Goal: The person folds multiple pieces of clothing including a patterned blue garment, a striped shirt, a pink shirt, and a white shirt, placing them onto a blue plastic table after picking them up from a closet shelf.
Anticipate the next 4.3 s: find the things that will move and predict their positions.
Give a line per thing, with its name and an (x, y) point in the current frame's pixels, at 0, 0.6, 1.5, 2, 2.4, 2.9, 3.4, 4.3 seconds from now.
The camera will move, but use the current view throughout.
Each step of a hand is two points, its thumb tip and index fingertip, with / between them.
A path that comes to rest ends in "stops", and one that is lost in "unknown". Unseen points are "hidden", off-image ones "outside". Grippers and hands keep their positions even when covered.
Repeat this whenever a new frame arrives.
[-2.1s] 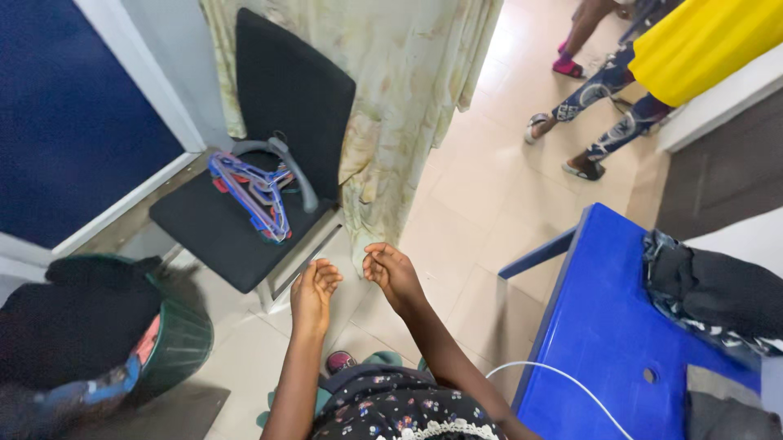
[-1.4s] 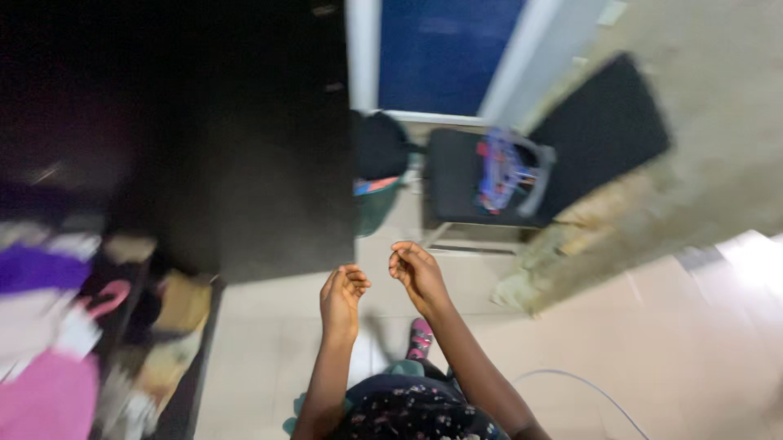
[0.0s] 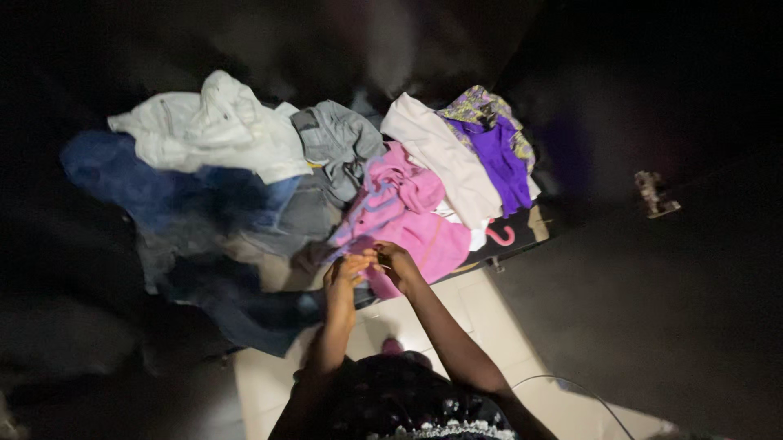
lavender plastic hanger: (361, 222) (363, 191) (443, 274) outside outside outside outside outside
left hand: (347, 258)/(358, 257) (318, 226)/(326, 230) (414, 291)/(420, 303) outside outside outside outside outside
right hand: (384, 247)/(375, 243) (362, 229)/(376, 222) (441, 329)/(449, 303) outside outside outside outside outside

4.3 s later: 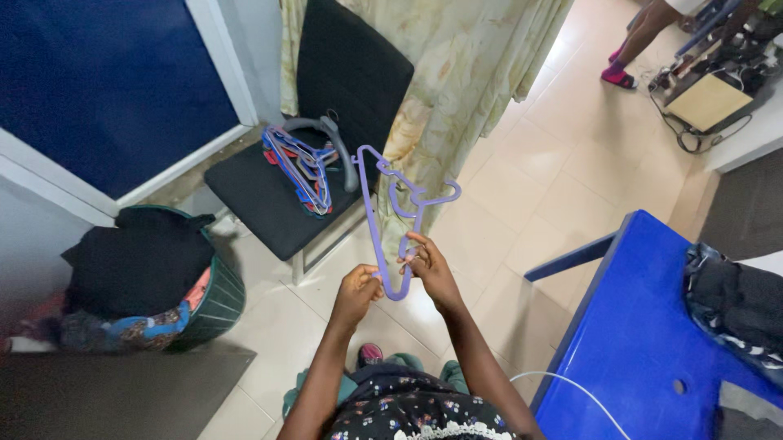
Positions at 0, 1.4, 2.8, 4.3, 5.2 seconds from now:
lavender plastic hanger: (394, 218) (306, 167) stops
left hand: (380, 280)/(381, 274) (290, 199)/(293, 200) (335, 158)/(345, 161) outside outside
right hand: (409, 258)/(406, 239) (310, 195)/(311, 192) (375, 156)/(368, 152) outside outside

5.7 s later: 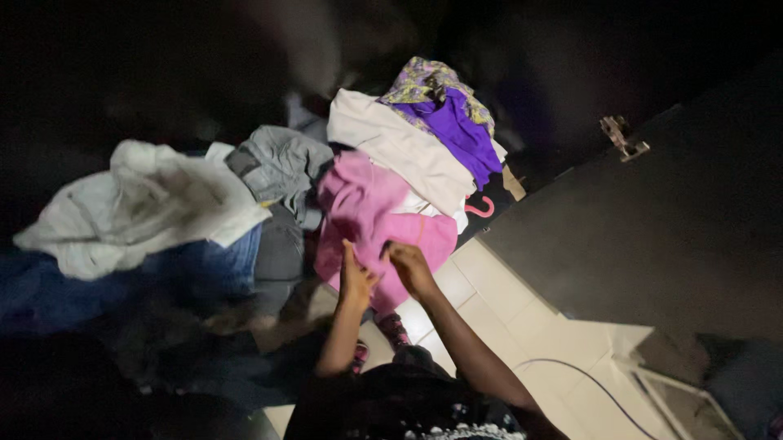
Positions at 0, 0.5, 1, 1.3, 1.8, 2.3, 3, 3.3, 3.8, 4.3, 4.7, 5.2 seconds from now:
pink shirt: (377, 230) (382, 265) (462, 319) (497, 379) outside outside outside outside outside outside outside outside
left hand: (348, 248)/(359, 248) (379, 299)/(373, 300) (406, 329)/(415, 296) (444, 353)/(470, 319) outside outside outside outside outside outside outside outside
right hand: (393, 257)/(384, 260) (407, 272)/(408, 258) (528, 363)/(525, 367) outside outside outside outside outside outside outside outside outside

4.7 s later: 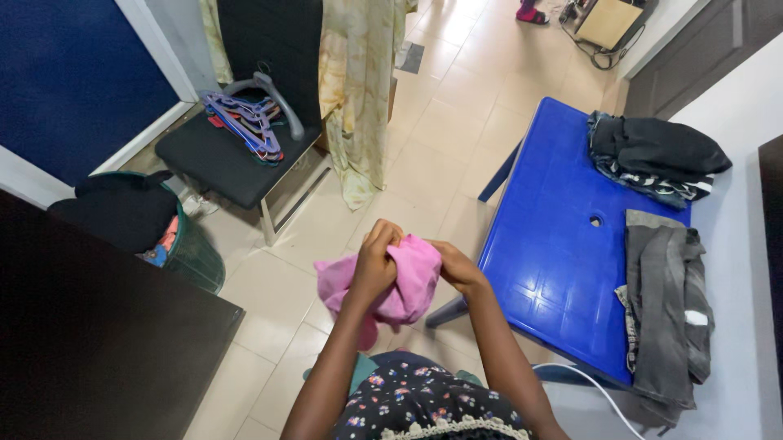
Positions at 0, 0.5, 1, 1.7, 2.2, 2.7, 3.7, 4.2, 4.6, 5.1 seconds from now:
pink shirt: (389, 281) (386, 289) (413, 281) (420, 280) (421, 275) (422, 280) (445, 257) (431, 256) (434, 271) (424, 261)
left hand: (400, 244)/(394, 241) (398, 244)/(399, 211) (413, 266)/(411, 233) (431, 236)/(423, 230) (431, 264)/(425, 247) (419, 238)/(423, 241) (417, 262)/(418, 242) (403, 241)/(412, 236) (418, 266)/(411, 257) (402, 222)/(401, 212)
right hand: (421, 248)/(407, 243) (425, 240)/(407, 245) (423, 234)/(423, 231) (432, 268)/(425, 237) (450, 233)/(444, 223) (456, 220)/(467, 187) (457, 223)/(456, 208) (474, 222)/(479, 210) (443, 233)/(460, 226) (452, 274)/(434, 247)

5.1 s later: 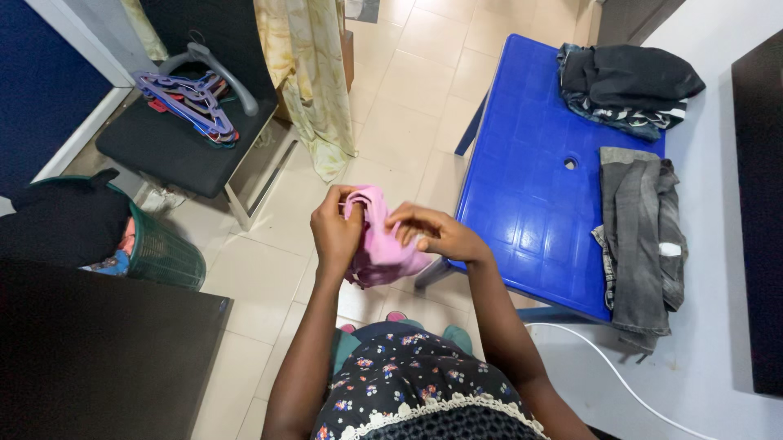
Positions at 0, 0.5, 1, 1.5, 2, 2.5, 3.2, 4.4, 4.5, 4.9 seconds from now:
pink shirt: (382, 240) (375, 253) (384, 238) (361, 217) (351, 185) (394, 105) (450, 65) (567, 46) (571, 58) (640, 65)
left hand: (355, 201)/(352, 191) (371, 222)/(376, 210) (382, 244)/(368, 213) (330, 202)/(326, 183) (332, 156)/(321, 141) (353, 74)/(349, 83) (451, 0)/outside outside (602, 2)/(614, 6) (663, 22)/(679, 21)
right hand: (411, 251)/(389, 225) (384, 231)/(375, 207) (390, 192)/(399, 171) (380, 208)/(378, 211) (406, 145)/(378, 142) (413, 76)/(442, 46) (447, 43)/(479, 6) (587, 30)/(612, 44) (599, 36)/(626, 52) (670, 37)/(710, 39)

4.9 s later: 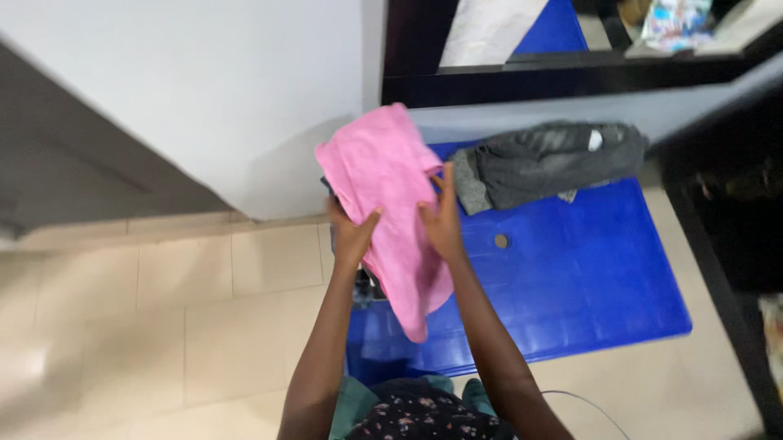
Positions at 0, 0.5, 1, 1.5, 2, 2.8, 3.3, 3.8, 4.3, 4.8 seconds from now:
pink shirt: (391, 214) (381, 215) (381, 212) (385, 216) (381, 226) (381, 226) hidden hidden hidden hidden
left hand: (381, 215)/(342, 189) (391, 202)/(389, 172) (378, 259)/(371, 220) (369, 270)/(367, 244) (404, 310)/(414, 305) outside outside outside outside outside
right hand: (419, 203)/(448, 163) (386, 235)/(410, 212) (391, 252)/(412, 227) (412, 278)/(432, 262) (440, 329)/(443, 314) outside outside outside outside outside

